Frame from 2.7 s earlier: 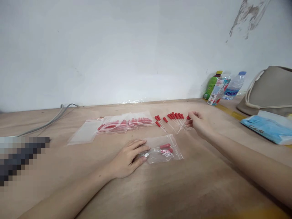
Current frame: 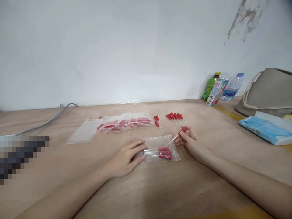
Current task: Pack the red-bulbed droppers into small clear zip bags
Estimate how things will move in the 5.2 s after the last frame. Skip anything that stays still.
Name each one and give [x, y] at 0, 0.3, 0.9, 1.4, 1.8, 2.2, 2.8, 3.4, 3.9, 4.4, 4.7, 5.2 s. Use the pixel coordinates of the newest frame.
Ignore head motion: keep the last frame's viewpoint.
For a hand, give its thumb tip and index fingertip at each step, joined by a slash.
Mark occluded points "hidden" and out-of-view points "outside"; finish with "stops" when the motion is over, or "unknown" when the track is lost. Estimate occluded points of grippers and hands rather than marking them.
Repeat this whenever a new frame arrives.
clear zip bag: [160, 149] [160, 149] [159, 147] [159, 147] [159, 148] [159, 148] [159, 147] [159, 147] [159, 146] [159, 148] [171, 133] [147, 116]
red-bulbed dropper: [177, 136] [173, 138] [161, 144] [157, 145] [157, 145] [157, 145] [157, 145] [157, 145] hidden hidden hidden hidden
red-bulbed dropper: [160, 128] [160, 128] [160, 128] [160, 128] [159, 126] [172, 118] [185, 127] [168, 137] [159, 142] hidden hidden hidden
left hand: [144, 156]/[149, 146] [144, 157]/[149, 145] [144, 157]/[150, 144] [144, 157]/[149, 144] [144, 157]/[149, 145] [144, 158]/[149, 145] [144, 157]/[149, 144] [144, 157]/[149, 142] [144, 156]/[149, 142] [144, 157]/[149, 142] [138, 145]/[140, 135] [88, 125]/[83, 123]
right hand: [178, 131]/[182, 128] [178, 133]/[179, 132] [169, 142]/[170, 143] [169, 133]/[171, 135] [157, 127]/[161, 127] [168, 114]/[170, 117] [187, 122]/[192, 119] [172, 138]/[174, 136] [166, 138]/[164, 139] [165, 134]/[168, 139] [174, 120]/[171, 123] [154, 114]/[155, 113]

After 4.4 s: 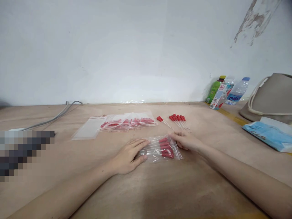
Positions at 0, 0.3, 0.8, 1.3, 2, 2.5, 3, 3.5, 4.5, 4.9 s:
clear zip bag: [162, 148] [174, 134] [150, 116] [149, 119] stops
clear zip bag: [89, 128] [89, 128] [90, 126] [90, 126] [152, 145] [155, 148] [155, 149] [154, 148] [155, 150] [157, 151]
red-bulbed dropper: [164, 122] [164, 122] [164, 122] [165, 122] [177, 119] [181, 134] [180, 133] [165, 143] [156, 154] [157, 155]
red-bulbed dropper: [163, 122] [163, 122] [163, 122] [163, 122] [174, 123] [169, 136] stops
left hand: [146, 157]/[151, 142] [141, 145]/[143, 135] [92, 123]/[87, 120] [97, 128]/[95, 125] [145, 148]/[150, 139] [146, 155]/[152, 145] [146, 156]/[151, 145] [146, 156]/[152, 141] [147, 161]/[150, 145] [147, 162]/[146, 153]
right hand: [168, 134]/[171, 140] [178, 122]/[174, 124] [157, 114]/[158, 113] [166, 122]/[168, 121] [176, 122]/[177, 119] [177, 131]/[186, 123] [180, 128]/[186, 127] [172, 146]/[174, 141] [167, 154]/[163, 156] [172, 137]/[171, 133]

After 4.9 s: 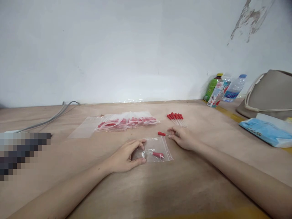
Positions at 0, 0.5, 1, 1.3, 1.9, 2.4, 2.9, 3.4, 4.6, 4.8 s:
red-bulbed dropper: [167, 135] [180, 132] [167, 140] [163, 145] [154, 149] [155, 151] [155, 151] [155, 151] hidden hidden
red-bulbed dropper: hidden hidden hidden hidden hidden hidden [174, 119] [175, 118] [160, 147] [157, 144]
left hand: [145, 161]/[144, 152] [142, 159]/[145, 153] [144, 162]/[149, 141] [144, 162]/[149, 142] [145, 161]/[149, 142] [144, 158]/[142, 154] [142, 151]/[148, 143] [144, 156]/[151, 148] [144, 157]/[150, 143] [144, 157]/[150, 143]
right hand: [170, 135]/[169, 131] [177, 128]/[187, 118] [173, 135]/[174, 132] [168, 148]/[168, 145] [165, 149]/[159, 150] [169, 148]/[167, 151] [172, 120]/[174, 121] [173, 115]/[174, 115] [169, 147]/[171, 146] [166, 142]/[167, 145]

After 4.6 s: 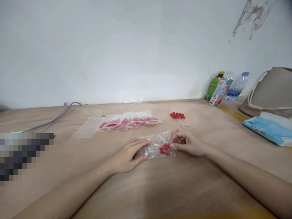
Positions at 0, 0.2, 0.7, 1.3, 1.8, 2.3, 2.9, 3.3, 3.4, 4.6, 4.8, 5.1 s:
red-bulbed dropper: hidden hidden hidden [177, 115] [182, 112] [177, 133] [162, 142] [158, 143] [158, 143] [158, 143] [158, 143] hidden
red-bulbed dropper: hidden hidden hidden hidden hidden hidden hidden hidden hidden [178, 129] [174, 131] [167, 137]
right hand: [171, 146]/[173, 145] [168, 141]/[169, 144] [178, 130]/[180, 130] [170, 119]/[177, 120] [174, 116]/[176, 114] [181, 128]/[184, 126] [169, 142]/[168, 143] [170, 131]/[172, 133] [171, 127]/[173, 129] [183, 125]/[185, 123] [181, 128]/[183, 126] [171, 139]/[172, 137]

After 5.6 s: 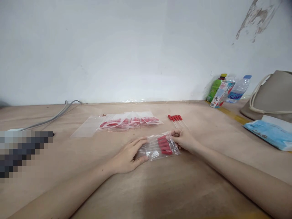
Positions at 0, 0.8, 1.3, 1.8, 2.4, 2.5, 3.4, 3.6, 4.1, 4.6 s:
clear zip bag: [161, 146] [168, 143] [155, 116] stops
clear zip bag: [88, 126] [88, 126] [91, 124] [113, 132] [159, 149] [159, 148] [159, 146] [159, 145] [159, 147] [157, 147]
red-bulbed dropper: [183, 122] [183, 122] hidden hidden [186, 120] [184, 118] [174, 138] [172, 142] [167, 149] [160, 150]
left hand: [147, 158]/[151, 142] [145, 154]/[150, 143] [96, 124]/[94, 123] unknown

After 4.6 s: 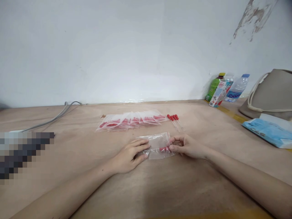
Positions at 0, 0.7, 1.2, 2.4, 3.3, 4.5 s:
red-bulbed dropper: [179, 122] [179, 122] [182, 119] [160, 146] stops
red-bulbed dropper: [177, 122] [177, 122] [177, 122] [177, 122] [182, 125] [159, 144]
right hand: [170, 146]/[172, 148] [178, 121]/[182, 119] [179, 118]/[180, 116] [173, 149]/[170, 148] [182, 122]/[186, 112] [176, 123]/[178, 123]

